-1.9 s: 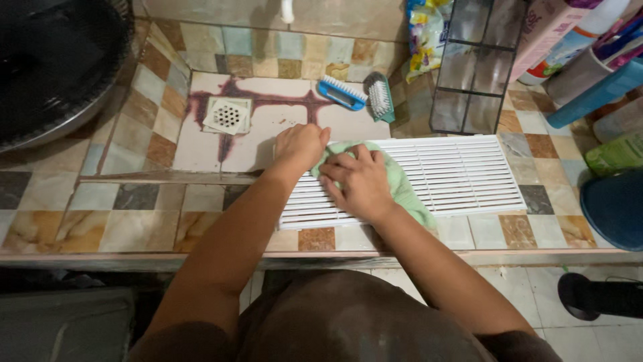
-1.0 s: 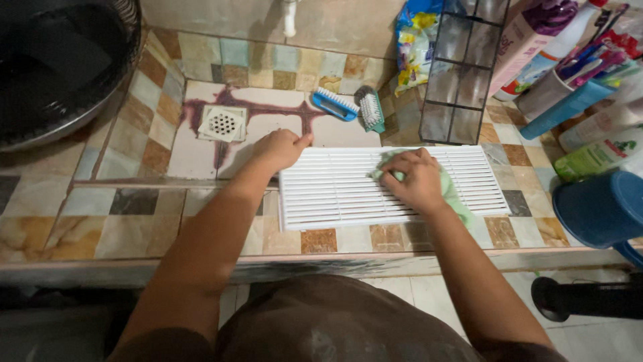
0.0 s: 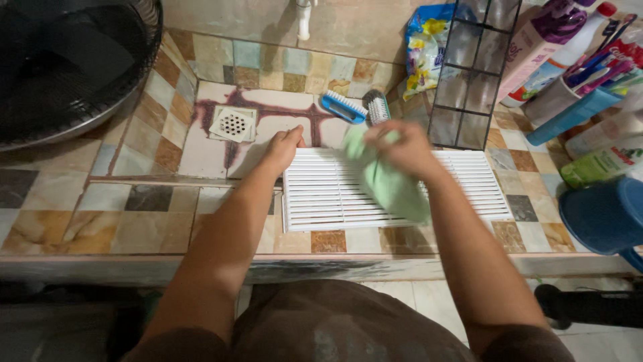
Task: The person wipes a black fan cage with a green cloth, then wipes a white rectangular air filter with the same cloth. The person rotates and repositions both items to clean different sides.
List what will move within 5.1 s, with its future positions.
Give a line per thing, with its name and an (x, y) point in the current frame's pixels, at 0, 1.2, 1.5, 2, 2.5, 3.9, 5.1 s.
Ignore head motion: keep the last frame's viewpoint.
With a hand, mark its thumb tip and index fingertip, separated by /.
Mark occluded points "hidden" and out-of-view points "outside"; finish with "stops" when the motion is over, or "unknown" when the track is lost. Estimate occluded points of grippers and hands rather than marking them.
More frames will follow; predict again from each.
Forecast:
green cloth: (387, 179) (400, 179) (362, 170) (366, 171) (356, 172) (370, 161) (387, 179)
left hand: (299, 127)/(302, 149) (304, 125)/(304, 150) (303, 123)/(305, 149) (299, 120)/(303, 150) (299, 120)/(304, 152) (301, 126)/(307, 148) (324, 151)/(313, 161)
right hand: (370, 144)/(369, 140) (371, 201)/(368, 173) (315, 178)/(307, 161) (317, 183)/(311, 171) (315, 178)/(309, 173) (327, 165)/(320, 156) (349, 189)/(347, 185)

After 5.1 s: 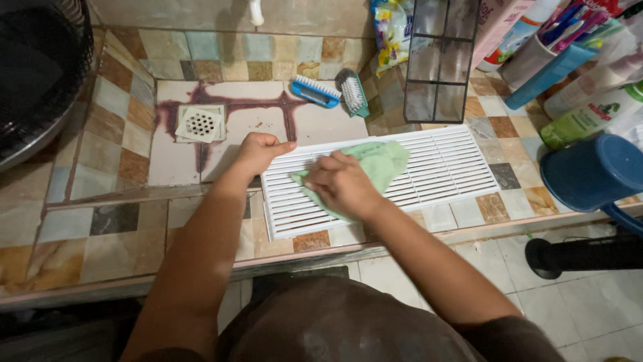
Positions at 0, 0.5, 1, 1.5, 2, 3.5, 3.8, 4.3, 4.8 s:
green cloth: (360, 173) (410, 175) (381, 177) (424, 181) (412, 183) (339, 186) (390, 182) (319, 198) (360, 205)
right hand: (321, 187)/(318, 183) (364, 184)/(357, 182) (326, 193)/(323, 184) (372, 193)/(372, 190) (366, 191)/(360, 183) (302, 194)/(300, 188) (375, 166)/(381, 155) (297, 193)/(295, 179) (349, 222)/(342, 212)

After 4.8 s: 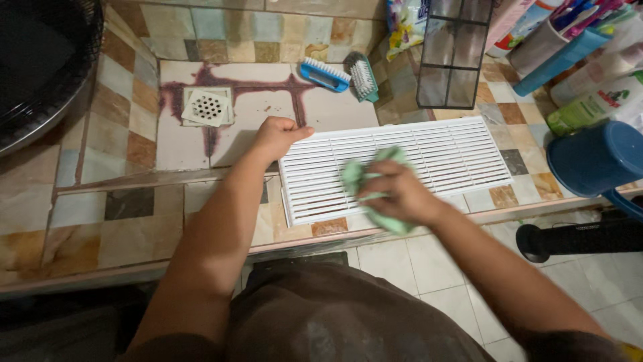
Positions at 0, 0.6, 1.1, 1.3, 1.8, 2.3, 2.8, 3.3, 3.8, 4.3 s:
green cloth: (378, 189) (340, 189) (358, 180) (331, 189) (328, 185) (362, 150) (390, 152) (309, 168) (363, 183) (375, 185)
white slatted air filter grille: (394, 169) (396, 170) (392, 148) (400, 157) (400, 157) (396, 164) (395, 164) (396, 168) stops
left hand: (310, 132)/(298, 143) (311, 131)/(298, 142) (311, 129)/(303, 139) (314, 132)/(302, 143) (314, 129)/(305, 141) (290, 107)/(302, 138) (282, 101)/(296, 134) (280, 101)/(295, 133) (293, 104)/(297, 136) (296, 106)/(297, 136)
right hand: (366, 206)/(360, 196) (322, 203)/(314, 191) (341, 195)/(330, 184) (329, 208)/(317, 195) (319, 190)/(315, 175) (324, 154)/(325, 141) (374, 128)/(374, 125) (300, 173)/(296, 142) (340, 180)/(330, 167) (345, 169)/(331, 161)

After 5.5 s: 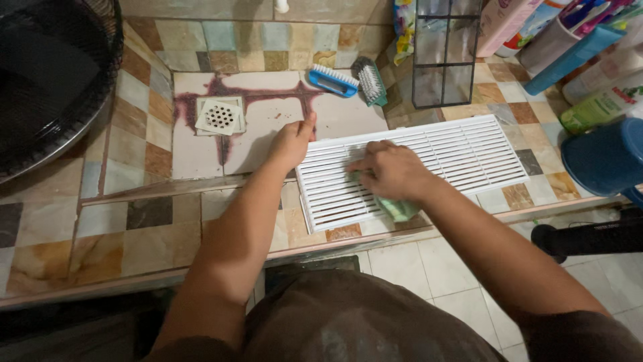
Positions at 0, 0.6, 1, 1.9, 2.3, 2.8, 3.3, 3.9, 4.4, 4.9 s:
green cloth: (387, 196) (357, 193) (401, 173) (362, 155) (349, 153) (363, 141) (365, 144) (371, 108) (392, 121) (427, 92)
left hand: (312, 115)/(311, 140) (314, 115)/(312, 141) (312, 115)/(311, 142) (311, 116)/(310, 142) (301, 114)/(308, 143) (300, 114)/(309, 143) (315, 112)/(307, 116) (361, 74)/(365, 55) (369, 98)/(351, 74) (412, 135)/(408, 96)
right hand: (359, 179)/(346, 169) (326, 176)/(324, 170) (365, 152)/(369, 144) (363, 177)/(345, 170) (348, 171)/(330, 164) (350, 168)/(337, 161) (386, 115)/(385, 89) (399, 122)/(404, 98) (470, 81)/(457, 85) (479, 76)/(465, 67)

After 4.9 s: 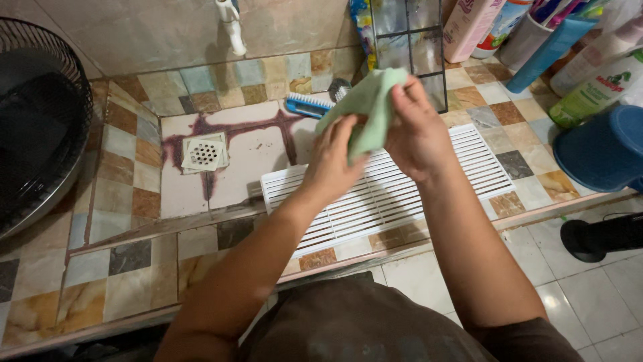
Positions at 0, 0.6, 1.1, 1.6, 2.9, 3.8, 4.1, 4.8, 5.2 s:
green cloth: (366, 111) (333, 112) (345, 114) (335, 179) (334, 181) (313, 194) (371, 163) (376, 174) (474, 156)
white slatted air filter grille: (388, 188) (388, 188) (388, 188) (388, 188) (390, 185) (383, 188) (383, 185) (370, 193) (362, 197)
left hand: (364, 152)/(353, 115) (259, 65)/(308, 85) (288, 94)/(282, 64) (284, 163)/(278, 152) (273, 159)/(266, 167) (261, 156)/(269, 169) (263, 155)/(269, 172) (278, 167)/(272, 172) (277, 167)/(271, 172)
right hand: (405, 90)/(394, 82) (382, 120)/(371, 114) (418, 103)/(443, 78) (406, 138)/(408, 132) (339, 186)/(338, 162) (292, 216)/(282, 192) (337, 176)/(345, 155) (363, 182)/(356, 162) (437, 158)/(441, 139)

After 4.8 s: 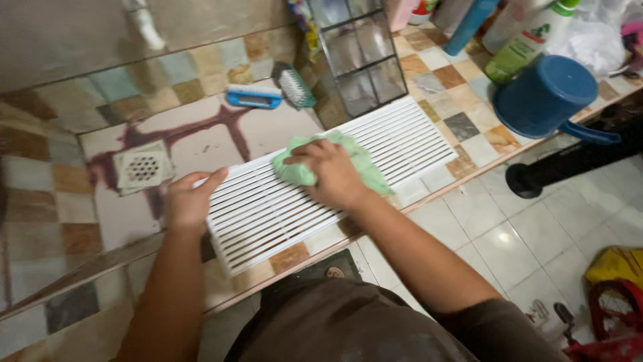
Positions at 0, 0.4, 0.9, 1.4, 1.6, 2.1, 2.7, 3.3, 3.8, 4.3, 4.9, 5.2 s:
green cloth: (332, 164) (423, 130) (429, 114) (422, 136) (403, 148) (439, 130) (427, 136) (430, 139) (455, 123) (442, 109) (410, 120) (444, 101)
white slatted air filter grille: (330, 181) (323, 186) (322, 185) (323, 188) (328, 189) (326, 189) (322, 190) (323, 193) (324, 186) stops
right hand: (319, 174)/(309, 155) (388, 137)/(390, 117) (400, 127)/(409, 107) (381, 146)/(386, 128) (367, 156)/(370, 136) (400, 136)/(406, 116) (400, 143)/(400, 127) (413, 151)/(410, 132) (441, 119)/(435, 103) (435, 118)/(415, 108) (392, 133)/(377, 114) (418, 114)/(427, 85)

